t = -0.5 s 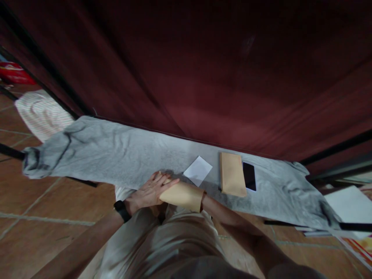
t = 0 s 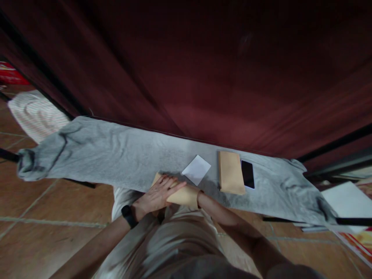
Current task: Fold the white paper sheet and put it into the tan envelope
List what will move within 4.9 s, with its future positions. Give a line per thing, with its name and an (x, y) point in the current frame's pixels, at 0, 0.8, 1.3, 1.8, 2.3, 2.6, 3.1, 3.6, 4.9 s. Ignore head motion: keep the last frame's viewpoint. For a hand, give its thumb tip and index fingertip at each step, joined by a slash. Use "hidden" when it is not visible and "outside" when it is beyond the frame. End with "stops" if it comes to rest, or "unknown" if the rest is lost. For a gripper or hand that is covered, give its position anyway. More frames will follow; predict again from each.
folded white paper: (196, 170) (195, 170) (194, 174) (191, 175) (199, 165) (195, 167) (193, 174) (187, 175) (188, 169)
tan envelope: (177, 191) (157, 179) (157, 180) (157, 180) (157, 179) (157, 180) (156, 180) (160, 179) (165, 178)
left hand: (169, 199)/(185, 183) (156, 188)/(159, 167) (157, 189)/(160, 167) (157, 189)/(160, 168) (157, 190)/(160, 168) (157, 189)/(160, 168) (157, 190)/(160, 169) (162, 190)/(163, 168) (165, 189)/(170, 167)
right hand: (165, 209)/(163, 194) (203, 164)/(204, 157) (203, 167)/(203, 166) (199, 174)/(202, 167) (209, 168)/(207, 168) (206, 169)/(204, 172) (204, 173)/(204, 177) (189, 174)/(191, 181) (186, 178)/(183, 179)

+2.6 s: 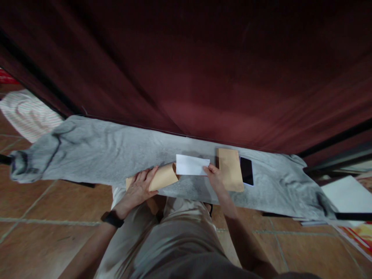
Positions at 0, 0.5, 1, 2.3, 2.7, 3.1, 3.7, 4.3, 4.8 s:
folded white paper: (192, 165) (190, 173) (184, 173) (185, 168) (185, 167) (187, 166) hidden hidden hidden
tan envelope: (153, 179) (153, 179) (157, 179) (162, 177) (161, 177) (161, 169) (168, 159) (169, 163) (168, 163)
left hand: (155, 189)/(157, 167) (155, 190)/(157, 168) (159, 189)/(160, 168) (163, 188)/(167, 166) (163, 187)/(167, 166) (162, 178)/(168, 158) (163, 168)/(158, 164) (168, 172)/(164, 159) (170, 162)/(169, 153)
right hand: (203, 167)/(202, 170) (202, 171)/(201, 175) (186, 173)/(188, 180) (184, 176)/(181, 178) (183, 176)/(182, 176) (186, 171)/(186, 167) (184, 170)/(185, 170) (189, 172)/(189, 166) (179, 179)/(173, 174)

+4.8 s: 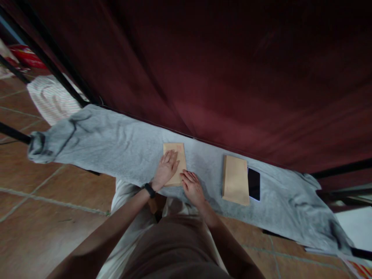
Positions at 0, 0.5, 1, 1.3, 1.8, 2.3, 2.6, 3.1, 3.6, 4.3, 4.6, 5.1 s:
tan envelope: (174, 164) (174, 164) (174, 164) (174, 164) (174, 163) (175, 164) (175, 163) (175, 163) (174, 164) (182, 154) (179, 160) (176, 163)
left hand: (177, 163)/(177, 153) (181, 158)/(182, 150) (182, 172)/(186, 163) (181, 184)/(184, 174) (172, 184)/(176, 181) (168, 190)/(175, 183) (168, 193)/(173, 182) (167, 191)/(170, 184) (167, 179)/(164, 170) (180, 172)/(176, 167) (179, 178)/(177, 169) (171, 178)/(171, 170)
right hand: (183, 182)/(178, 175) (183, 182)/(179, 175) (185, 181)/(179, 178) (186, 181)/(180, 180) (184, 183)/(181, 181) (179, 184)/(176, 179) (172, 193)/(172, 180) (181, 192)/(182, 179) (182, 189)/(181, 178) (189, 174)/(186, 178) (183, 180)/(182, 183) (175, 191)/(175, 178)

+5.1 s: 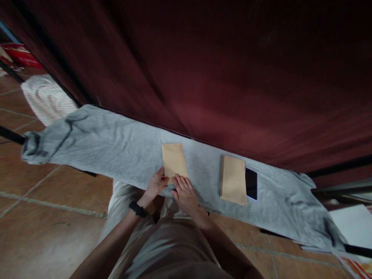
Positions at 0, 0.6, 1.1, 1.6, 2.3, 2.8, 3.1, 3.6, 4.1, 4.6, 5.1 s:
left hand: (169, 179)/(169, 170) (179, 161)/(179, 153) (178, 154)/(180, 147) (181, 160)/(185, 152) (184, 174)/(189, 165) (183, 185)/(189, 176) (183, 194)/(188, 181) (179, 199)/(181, 184) (176, 199)/(178, 184) stops
right hand: (173, 191)/(173, 178) (178, 190)/(180, 177) (179, 190)/(179, 177) (179, 190)/(179, 177) (183, 188)/(180, 179) (188, 189)/(181, 186) (190, 187)/(183, 183) (181, 189)/(179, 179) (183, 183)/(182, 172) (179, 164)/(180, 156) (174, 159)/(176, 153)

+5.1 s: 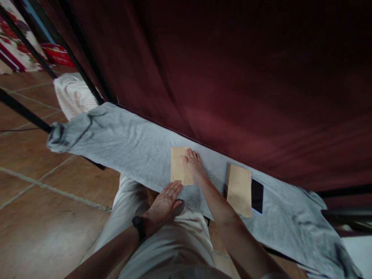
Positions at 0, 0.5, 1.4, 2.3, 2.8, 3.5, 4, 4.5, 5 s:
tan envelope: (181, 166) (181, 166) (181, 166) (182, 164) (178, 152) (180, 165) stops
left hand: (181, 201)/(184, 187) (180, 201)/(184, 187) (177, 202)/(179, 187) (183, 188)/(185, 181) (177, 172)/(176, 168) (181, 191)/(183, 192) (181, 198)/(181, 183) (181, 202)/(181, 184) (172, 191)/(172, 180)
right hand: (182, 162)/(184, 155) (185, 181)/(187, 171) (190, 195)/(191, 183) (196, 178)/(194, 174) (192, 176)/(190, 172) (184, 193)/(180, 182) (183, 197)/(179, 184) (184, 196)/(182, 185) (187, 195)/(185, 185)

